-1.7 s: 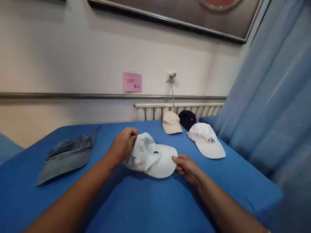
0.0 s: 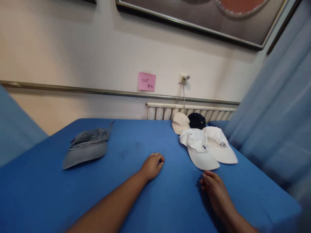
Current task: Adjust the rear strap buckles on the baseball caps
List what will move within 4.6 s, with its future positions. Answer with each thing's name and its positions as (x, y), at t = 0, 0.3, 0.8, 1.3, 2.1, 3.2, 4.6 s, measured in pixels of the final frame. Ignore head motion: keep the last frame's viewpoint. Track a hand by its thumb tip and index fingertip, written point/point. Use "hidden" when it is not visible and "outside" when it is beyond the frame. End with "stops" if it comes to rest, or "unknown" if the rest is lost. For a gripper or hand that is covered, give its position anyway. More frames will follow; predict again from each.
grey cap with white lettering: (88, 146) (88, 146) (87, 144) (115, 143) (156, 151) (150, 149) (153, 151)
left hand: (162, 164)/(164, 164) (145, 153)/(146, 148) (106, 152)/(97, 148) (121, 154)/(121, 154) unknown
right hand: (200, 174)/(203, 172) (160, 170)/(160, 167) (159, 173)/(156, 172) (158, 172)/(155, 172) (174, 151)/(173, 145) (173, 150)/(171, 148) (171, 152)/(167, 147)

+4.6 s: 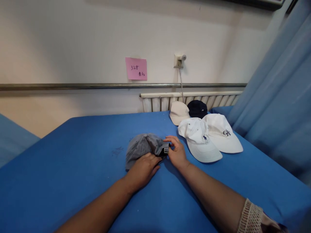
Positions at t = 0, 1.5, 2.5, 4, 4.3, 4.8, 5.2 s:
left hand: (159, 168)/(163, 163) (152, 158)/(149, 165) (153, 160)/(150, 162) (151, 158)/(148, 162) (145, 153)/(150, 158) (149, 154)/(145, 162) (150, 157)/(147, 164)
right hand: (167, 146)/(162, 142) (156, 160)/(149, 157) (155, 163)/(154, 161) (151, 166)/(150, 162) (152, 164)/(152, 160) (154, 161)/(156, 156) (152, 163)/(153, 158)

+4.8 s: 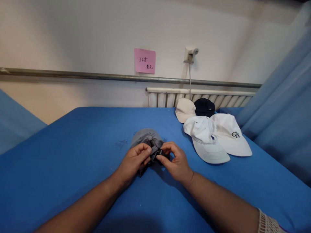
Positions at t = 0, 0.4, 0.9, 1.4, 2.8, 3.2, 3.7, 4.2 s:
left hand: (154, 148)/(150, 156) (155, 152)/(151, 158) (156, 155)/(151, 161) (156, 154)/(153, 158) (158, 161)/(158, 157) (157, 159)/(156, 156) (156, 156)/(154, 152) (158, 159)/(155, 154)
right hand: (159, 156)/(161, 152) (157, 158)/(158, 153) (155, 161)/(156, 155) (153, 161)/(156, 156) (160, 158)/(160, 158) (165, 147)/(168, 148) (159, 158)/(159, 150) (156, 159)/(157, 157)

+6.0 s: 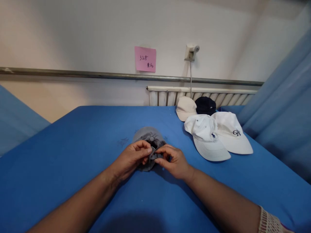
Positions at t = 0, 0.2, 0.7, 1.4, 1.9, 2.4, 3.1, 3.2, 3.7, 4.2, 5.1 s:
left hand: (154, 150)/(150, 152) (155, 152)/(152, 151) (156, 155)/(151, 154) (157, 157)/(152, 157) (157, 156)/(152, 156) (157, 151)/(154, 153) (156, 151)/(155, 152) (157, 151)/(155, 151) (156, 150)/(155, 152) (158, 154)/(156, 153) (159, 152)/(158, 153)
right hand: (156, 160)/(155, 154) (157, 158)/(157, 153) (156, 160)/(155, 154) (155, 163)/(153, 156) (156, 161)/(154, 155) (158, 156)/(157, 150) (157, 157)/(158, 151) (158, 156)/(159, 150) (157, 157)/(158, 151) (157, 158)/(157, 152) (160, 155)/(162, 150)

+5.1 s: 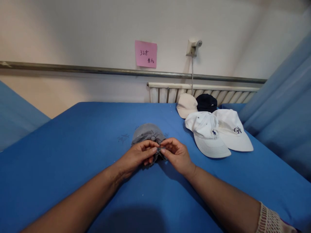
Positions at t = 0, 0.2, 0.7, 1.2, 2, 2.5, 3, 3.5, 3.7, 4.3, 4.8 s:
grey cap with white lettering: (149, 137) (149, 137) (149, 138) (149, 138) (149, 138) (149, 141) (153, 146) (152, 146) (153, 146) (159, 150) (163, 154)
left hand: (159, 148)/(159, 149) (159, 149)/(157, 151) (159, 150)/(156, 151) (158, 148)/(154, 151) (157, 148)/(152, 151) (156, 148)/(152, 153) (152, 158)/(155, 155) (150, 155)/(154, 157) (150, 157)/(149, 159) (160, 174)/(164, 177) (154, 157)/(161, 152)
right hand: (160, 151)/(162, 146) (160, 151)/(162, 147) (162, 150)/(164, 146) (163, 150)/(164, 149) (162, 153)/(157, 153) (167, 153)/(165, 154) (172, 157)/(167, 158) (167, 157)/(166, 155) (168, 155)/(166, 154) (173, 138)/(173, 143) (178, 133)/(179, 140)

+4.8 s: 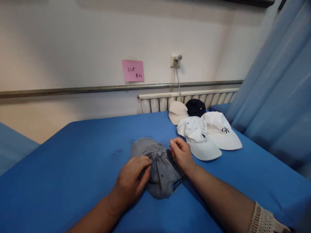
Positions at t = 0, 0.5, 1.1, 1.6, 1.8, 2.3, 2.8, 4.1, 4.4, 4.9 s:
grey cap with white lettering: (157, 166) (162, 167) (156, 141) (159, 151) (159, 148) (144, 136) (152, 117) (164, 127) stops
left hand: (149, 170)/(154, 165) (160, 157)/(160, 155) (143, 125)/(136, 126) (144, 147)/(141, 148) (143, 149)/(144, 147) (127, 143)/(128, 137) (138, 122)/(140, 117) (161, 140)/(158, 144) (159, 147)/(155, 152) (140, 127)/(128, 110)
right hand: (170, 142)/(171, 149) (174, 136)/(175, 144) (176, 137)/(175, 140) (172, 141)/(172, 140) unknown

